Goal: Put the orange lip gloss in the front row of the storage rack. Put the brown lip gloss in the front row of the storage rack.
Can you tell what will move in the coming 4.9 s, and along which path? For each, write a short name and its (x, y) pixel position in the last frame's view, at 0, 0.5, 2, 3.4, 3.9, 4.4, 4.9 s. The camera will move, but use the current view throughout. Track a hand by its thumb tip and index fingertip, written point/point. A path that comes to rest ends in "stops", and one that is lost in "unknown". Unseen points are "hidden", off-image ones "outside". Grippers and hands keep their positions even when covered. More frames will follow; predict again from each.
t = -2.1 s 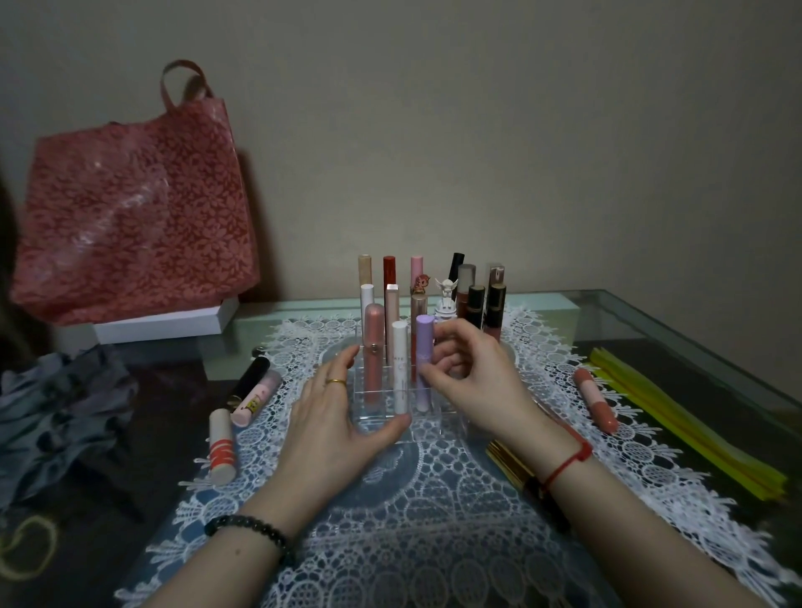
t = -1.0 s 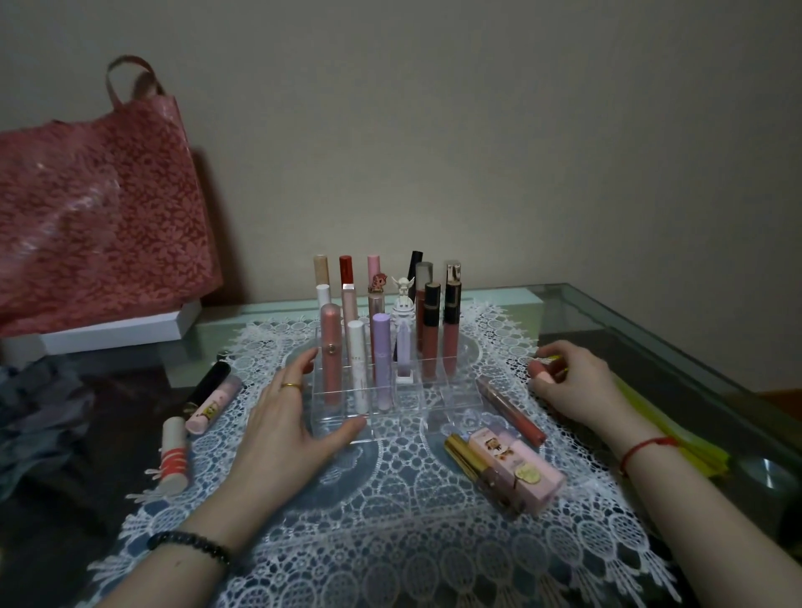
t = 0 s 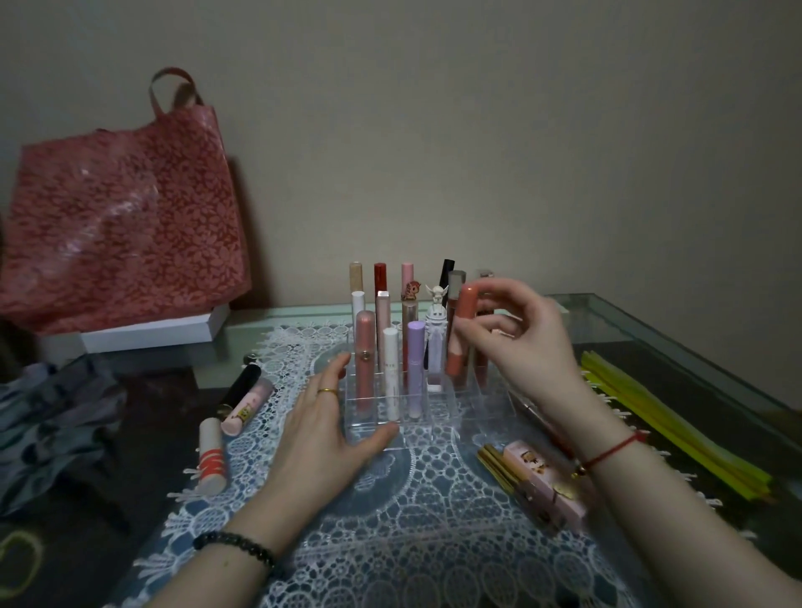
orange lip gloss: (461, 330) (437, 356) (441, 373) stops
brown lip gloss with clear cap: (549, 429) (549, 429) (549, 429) (538, 372) (485, 340) (468, 358) (465, 372)
right hand: (455, 322)/(464, 289) (430, 359)/(431, 325) (479, 343)/(477, 304) (520, 351)/(522, 309) (480, 330)/(491, 294) (463, 345)/(468, 310) (460, 359)/(463, 327)

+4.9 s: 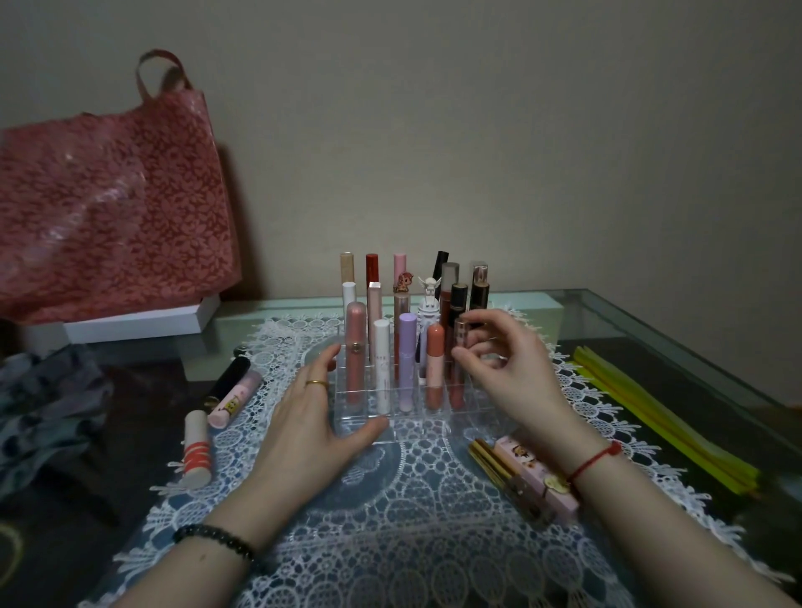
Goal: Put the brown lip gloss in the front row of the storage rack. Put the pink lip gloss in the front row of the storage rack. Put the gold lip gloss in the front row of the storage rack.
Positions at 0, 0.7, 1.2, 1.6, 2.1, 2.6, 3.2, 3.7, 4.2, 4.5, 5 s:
pale pink lip gloss with frosted cap: (564, 467) (564, 467) (564, 467) (560, 461) (556, 416) (507, 329) (486, 358) (481, 374) (473, 367) stops
gold-capped lip gloss: (508, 480) (508, 480) (508, 480) (508, 480) (508, 480) (508, 480) (508, 480) (508, 480) (508, 480) (493, 507) (369, 374)
left hand: (396, 424)/(346, 334) (387, 402)/(333, 319) (398, 417)/(345, 327) (396, 420)/(346, 330) (399, 425)/(345, 329) (399, 427)/(345, 332) (399, 428)/(345, 333) (397, 421)/(343, 327) (471, 484)/(493, 435) (467, 484)/(485, 466) (379, 372)/(366, 332)
right hand: (454, 352)/(457, 320) (500, 332)/(506, 301) (529, 448)/(523, 416) (533, 455)/(520, 428) (537, 428)/(518, 384) (493, 311)/(509, 297) (480, 353)/(485, 331) (475, 361)/(482, 340) (498, 334)/(501, 316) (501, 337)/(502, 320) (409, 383)/(400, 353)

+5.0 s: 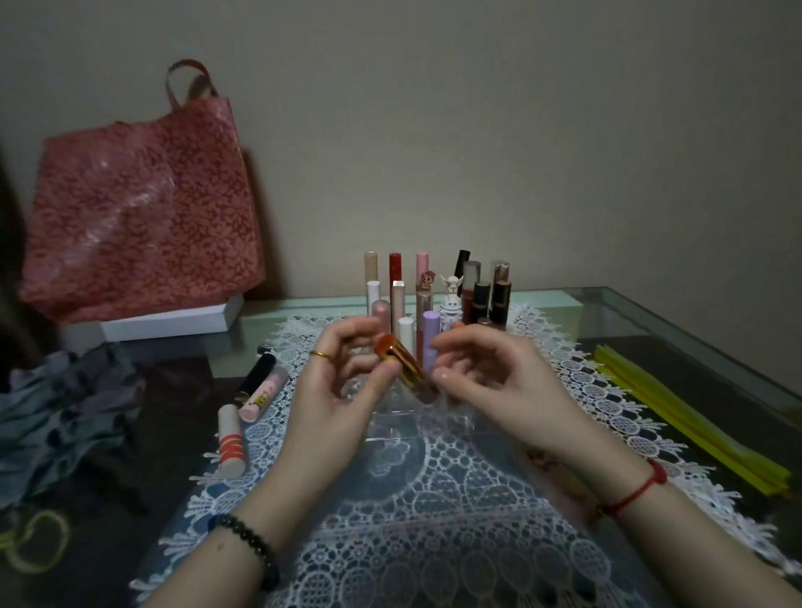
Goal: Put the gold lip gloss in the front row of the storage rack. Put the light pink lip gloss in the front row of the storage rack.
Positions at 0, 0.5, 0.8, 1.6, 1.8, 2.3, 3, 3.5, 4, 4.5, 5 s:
gold-capped lip gloss: (405, 366) (366, 360) (371, 366) (372, 392) stops
light pink lip gloss with yellow print: (326, 402) (326, 402) (326, 402) (326, 402) (326, 402) (325, 400) (363, 336) (408, 342) (405, 374) (400, 393) (402, 397)
left hand: (404, 367)/(391, 329) (370, 357)/(359, 326) (374, 362)/(368, 333) (374, 378)/(369, 349) (316, 346)/(320, 327) (337, 399)/(336, 381) (363, 361)/(362, 331) (383, 368)/(374, 326) (398, 421)/(349, 341) (396, 424)/(365, 358) (367, 372)/(345, 344)
right hand: (432, 378)/(423, 349) (372, 374)/(368, 346) (372, 372)/(370, 352) (381, 384)/(377, 365) (396, 376)/(394, 353) (408, 386)/(400, 375) (402, 375)/(395, 341) (407, 355)/(411, 330) (401, 377)/(407, 365) (390, 386)/(398, 384) (396, 393)/(401, 372)

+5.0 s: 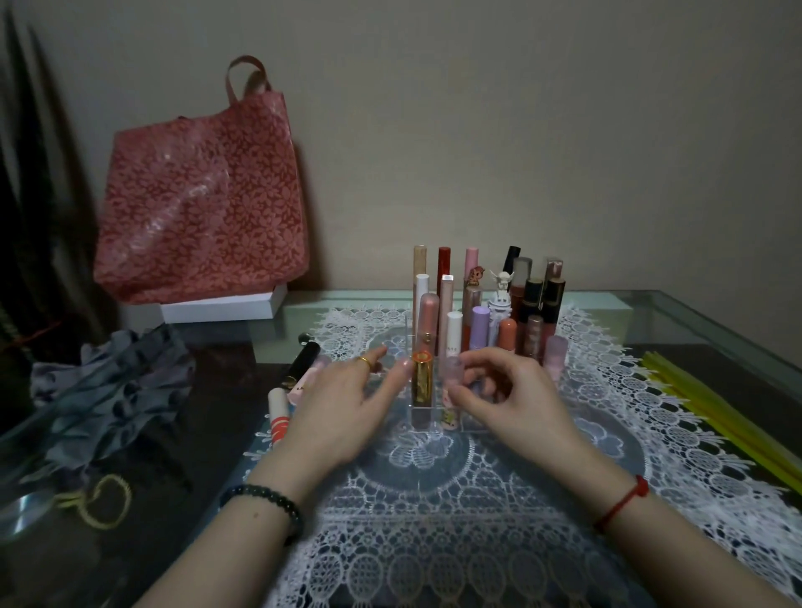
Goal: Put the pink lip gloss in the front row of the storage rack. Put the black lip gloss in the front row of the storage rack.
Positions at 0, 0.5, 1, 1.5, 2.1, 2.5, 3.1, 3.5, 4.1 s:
pink lip gloss with lilac cap and yellow print: (307, 382) (315, 372) (390, 317) (456, 346) (480, 372) (476, 386) (476, 393) stops
black lip gloss tube: (301, 365) (301, 365) (301, 365) (301, 365) (301, 365) (301, 365) (252, 354) (237, 350) (399, 287)
left hand: (420, 364)/(393, 336) (319, 359)/(311, 366) (398, 328)/(389, 309) (448, 375)/(444, 341) (442, 418)/(402, 336) (433, 417)/(407, 345) (298, 325)/(279, 307) (234, 364)/(228, 348) (395, 325)/(393, 294)
right hand: (445, 387)/(451, 367) (467, 362)/(462, 344) (464, 359)/(462, 326) (459, 357)/(464, 329) (473, 369)/(477, 349) (468, 378)/(475, 366) (490, 365)/(489, 342) (493, 350)/(485, 336) (469, 353)/(471, 307)

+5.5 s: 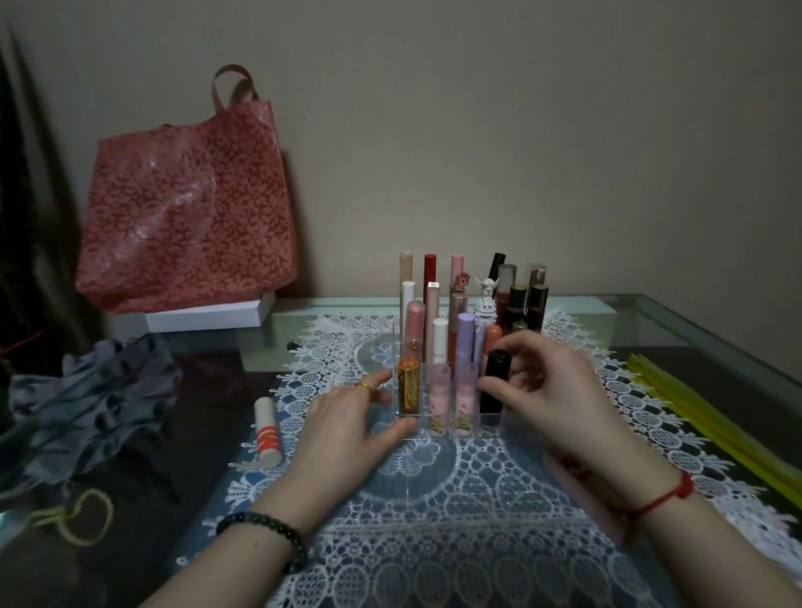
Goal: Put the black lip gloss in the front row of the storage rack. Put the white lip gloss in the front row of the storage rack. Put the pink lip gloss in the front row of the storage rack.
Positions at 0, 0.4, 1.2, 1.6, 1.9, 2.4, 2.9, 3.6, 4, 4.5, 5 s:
white lip gloss with red stripes: (267, 432) (267, 432) (293, 368) (405, 396) (424, 405) (523, 331) (528, 373) (521, 395) stops
pink rectangular lip gloss box: (589, 498) (589, 498) (589, 498) (589, 498) (589, 498) (589, 498) (589, 498) (589, 498) (589, 498) (584, 481) (589, 449)
left hand: (426, 413)/(398, 353) (429, 413)/(396, 351) (308, 362)/(303, 342) (407, 403)/(411, 359) (432, 413)/(428, 367) (422, 429)/(375, 334) (417, 434)/(397, 362) (416, 438)/(400, 370) (417, 440)/(405, 372) stops
right hand: (475, 383)/(484, 353) (476, 382)/(487, 358) (493, 342)/(491, 327) (427, 393)/(421, 348) (431, 400)/(423, 361) (531, 309)/(540, 293) (525, 361)/(531, 344) (523, 371)/(529, 349) (566, 411)/(568, 382) (545, 481)/(553, 440) (569, 431)/(567, 409)

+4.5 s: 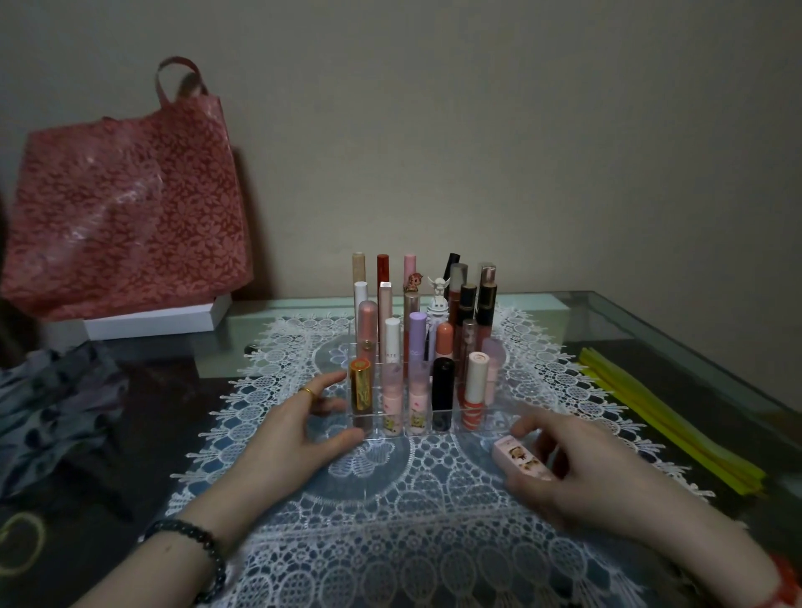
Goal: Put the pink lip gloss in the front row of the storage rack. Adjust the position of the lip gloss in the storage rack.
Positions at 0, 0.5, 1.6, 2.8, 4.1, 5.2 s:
pink rectangular lip gloss box: (531, 471) (535, 441) (501, 392) stops
slim black-capped lip gloss: (451, 267) (451, 267) (451, 267) (433, 268) (428, 260) (428, 260)
right hand: (494, 474)/(503, 433) (516, 424)/(514, 402) (487, 379)/(500, 371) (429, 253)/(422, 247) (433, 278)/(429, 276) (350, 314)/(336, 308)

